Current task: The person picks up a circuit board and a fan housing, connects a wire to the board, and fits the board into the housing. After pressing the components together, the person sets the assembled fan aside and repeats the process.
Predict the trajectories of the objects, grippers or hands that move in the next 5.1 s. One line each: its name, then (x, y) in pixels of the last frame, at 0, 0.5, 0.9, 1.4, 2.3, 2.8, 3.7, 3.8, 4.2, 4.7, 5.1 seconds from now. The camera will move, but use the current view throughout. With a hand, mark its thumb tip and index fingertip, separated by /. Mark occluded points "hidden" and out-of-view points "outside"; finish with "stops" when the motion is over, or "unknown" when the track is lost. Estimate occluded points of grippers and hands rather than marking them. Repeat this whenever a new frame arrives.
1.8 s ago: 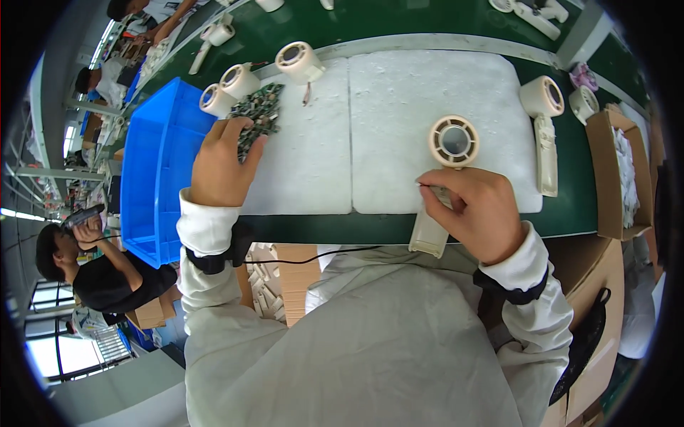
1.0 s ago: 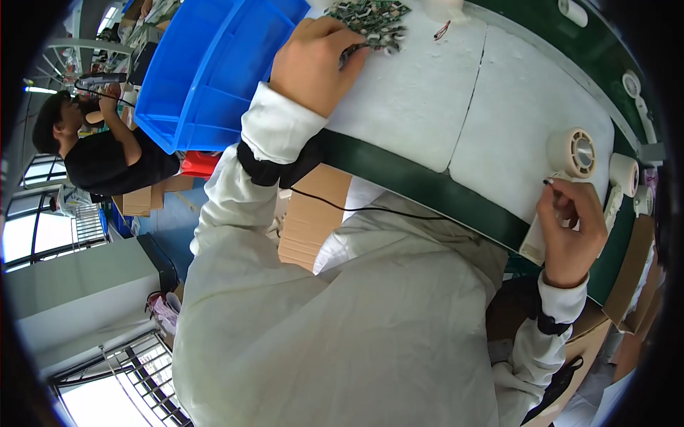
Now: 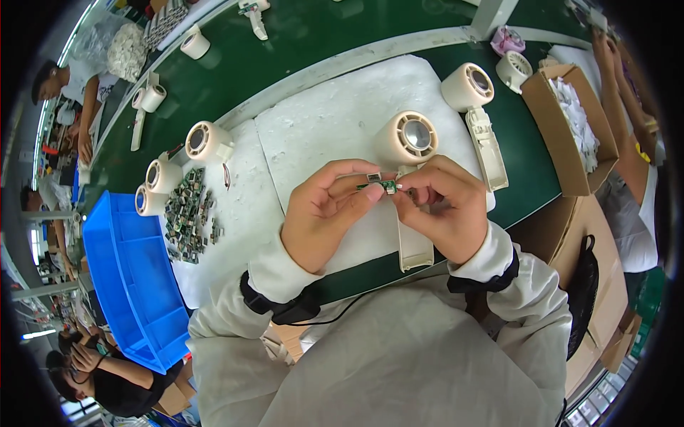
cream handheld fan housing: (411, 176) (410, 179) (411, 180) (409, 189) (406, 194) (408, 175) (410, 172) (412, 173) (400, 170) (389, 147) (446, 40)
small green circuit board: (382, 184) (380, 189) (383, 193) (386, 212) (389, 220) (382, 198) (391, 186) (397, 187) (387, 179) (353, 135) (449, 40)
left hand: (374, 197)/(374, 166) (369, 201)/(378, 168) (367, 207)/(384, 179) (373, 221)/(392, 192) (377, 227)/(395, 205) (374, 203)/(387, 183) (376, 200)/(392, 174) (376, 202)/(395, 178) (367, 202)/(384, 172) (363, 144)/(353, 113) (413, 78)/(370, 49)
right hand: (400, 199)/(401, 187) (403, 196)/(406, 184) (406, 203)/(406, 190) (405, 217)/(405, 202) (400, 227)/(404, 210) (397, 207)/(392, 188) (413, 199)/(410, 188) (416, 196)/(414, 186) (392, 196)/(395, 190) (421, 178)/(416, 156) (392, 215)/(390, 176)

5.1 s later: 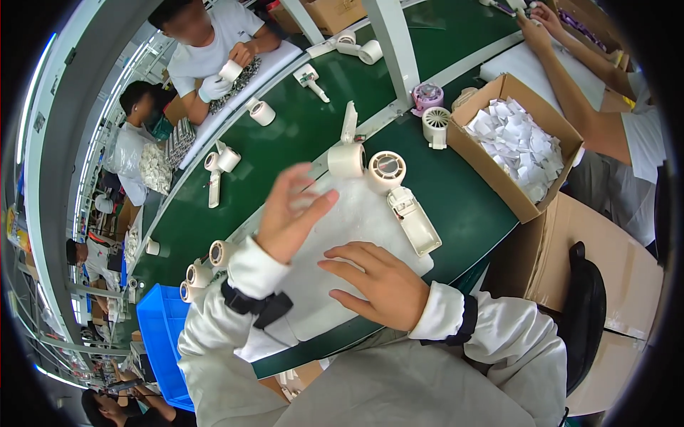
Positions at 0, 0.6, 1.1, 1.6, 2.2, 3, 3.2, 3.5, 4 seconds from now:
cream handheld fan housing: (347, 147) (282, 131) hidden hidden (310, 106) (310, 106) (310, 106) (310, 106) hidden
cream handheld fan housing: (361, 50) (361, 50) (351, 35) (352, 89) (351, 237) (367, 252) (371, 249) (366, 263) (358, 266)
left hand: (330, 191)/(311, 169) (291, 126)/(283, 128) (365, 63)/(362, 49) (371, 45)/(363, 24) (345, 265)/(332, 231) (354, 286)/(342, 283) (356, 282)/(345, 278) (330, 299)/(321, 297) (240, 312)/(234, 305)
right hand: (337, 292)/(326, 267) (346, 292)/(344, 281) (361, 283)/(354, 270) (364, 290)/(353, 273) (357, 273)/(340, 236) (353, 284)/(342, 272) (358, 281)/(347, 270) (362, 283)/(356, 275) (351, 286)/(347, 277)

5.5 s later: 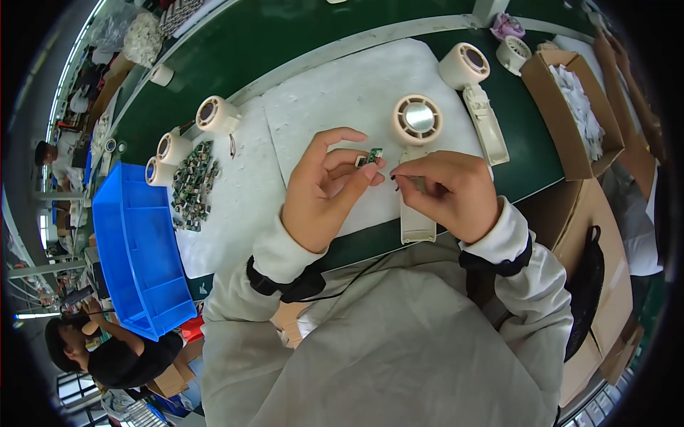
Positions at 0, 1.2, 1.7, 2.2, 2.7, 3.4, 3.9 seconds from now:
cream handheld fan housing: (417, 158) (423, 181) (416, 169) (422, 169) (420, 167) (413, 167) (371, 93)
small green circuit board: (370, 159) (401, 196) (393, 175) (400, 174) (401, 176) (399, 171) (346, 90)
left hand: (373, 175)/(378, 156) (385, 207)/(404, 185) (382, 186)/(394, 165) (384, 187)/(401, 163) (382, 189)/(399, 165) (372, 193)/(393, 169) (367, 109)/(362, 85)
right hand: (411, 184)/(404, 170) (412, 205)/(412, 192) (406, 206)/(404, 194) (420, 185)/(420, 174) (422, 185)/(419, 174) (406, 191)/(407, 184) (411, 177)/(414, 145)

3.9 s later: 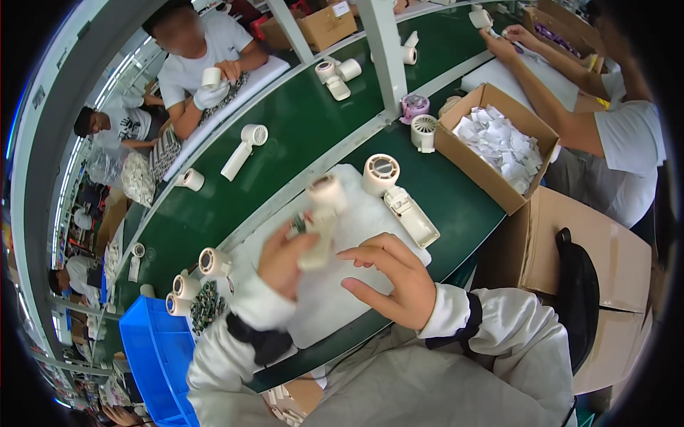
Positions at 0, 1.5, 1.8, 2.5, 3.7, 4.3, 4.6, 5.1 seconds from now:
cream handheld fan housing: (322, 217) (311, 104) (311, 104) (311, 104) (311, 104) (311, 104) (311, 104) hidden
cream handheld fan housing: (347, 69) (324, 229) (338, 262) (379, 256) (377, 270) (368, 278) (369, 271) (384, 267)
small green circuit board: hidden hidden hidden hidden hidden (298, 302) (341, 277) (348, 272)
left hand: (317, 235)/(312, 213) (305, 240)/(302, 194) (320, 268)/(315, 231) (356, 295)/(345, 296) (220, 304)/(217, 301) (278, 314)/(281, 293) (333, 279)/(335, 263) (342, 282)/(345, 260)
right hand: (351, 283)/(343, 261) (366, 283)/(360, 252) (366, 280)/(353, 257) (364, 284)/(346, 271) (360, 291)/(356, 283) (362, 296)/(357, 288) (361, 284)/(357, 276) (368, 279)/(363, 272)

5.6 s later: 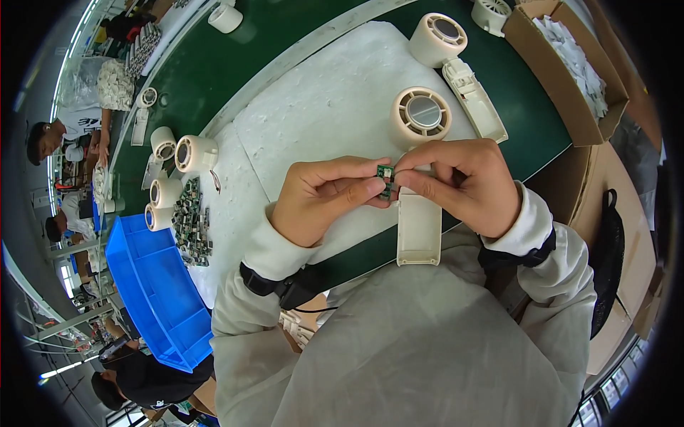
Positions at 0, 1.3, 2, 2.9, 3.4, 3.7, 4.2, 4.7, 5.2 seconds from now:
cream handheld fan housing: (420, 165) (421, 155) (416, 151) (440, 152) (259, 15) outside stops
small green circuit board: (385, 178) (389, 163) (394, 158) (382, 160) hidden hidden hidden hidden hidden
left hand: (374, 188)/(389, 163) (384, 172)/(392, 147) (381, 174)/(392, 146) (397, 193)/(379, 118) (266, 29)/(241, 27) outside outside unknown
right hand: (412, 179)/(404, 166) (421, 181)/(415, 162) (418, 165)/(414, 152) (403, 168)/(405, 153) (411, 154)/(415, 109) (401, 182)/(395, 147) (378, 216)/(377, 178) (395, 213)/(398, 195) (402, 190)/(393, 160)

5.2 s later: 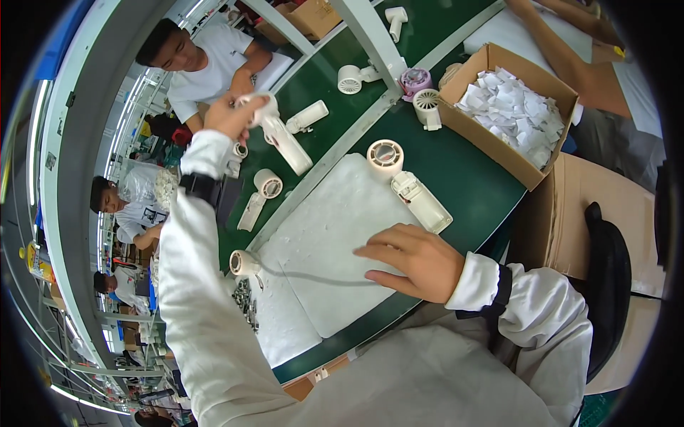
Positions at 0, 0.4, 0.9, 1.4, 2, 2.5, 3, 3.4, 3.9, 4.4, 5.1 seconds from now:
cream handheld fan housing: (275, 128) (355, 258) (359, 255) (361, 277) (365, 278) (359, 278) (360, 285) (352, 279) (360, 274) (366, 276) (367, 272)
small green circuit board: hidden hidden hidden hidden hidden (306, 303) (302, 314) (348, 271) (341, 269) (359, 264) (354, 277)
left hand: (264, 98)/(245, 105) (358, 234)/(352, 224) (372, 275)/(365, 270) (366, 295)/(358, 291) (266, 302)/(261, 300) (302, 310)/(295, 305) (307, 319)/(303, 305) (355, 286)/(358, 262) (344, 284)/(345, 263) (364, 277)/(360, 258) (350, 288)/(353, 266)
right hand: (376, 279)/(366, 261) (385, 279)/(359, 257) (397, 261)/(378, 243) (374, 284)/(363, 277) (378, 284)/(372, 278) (373, 286)/(365, 281) (382, 291)/(376, 286) (376, 279)/(369, 270) (377, 287)/(364, 282) (391, 267)/(385, 263) (375, 276)/(369, 268)

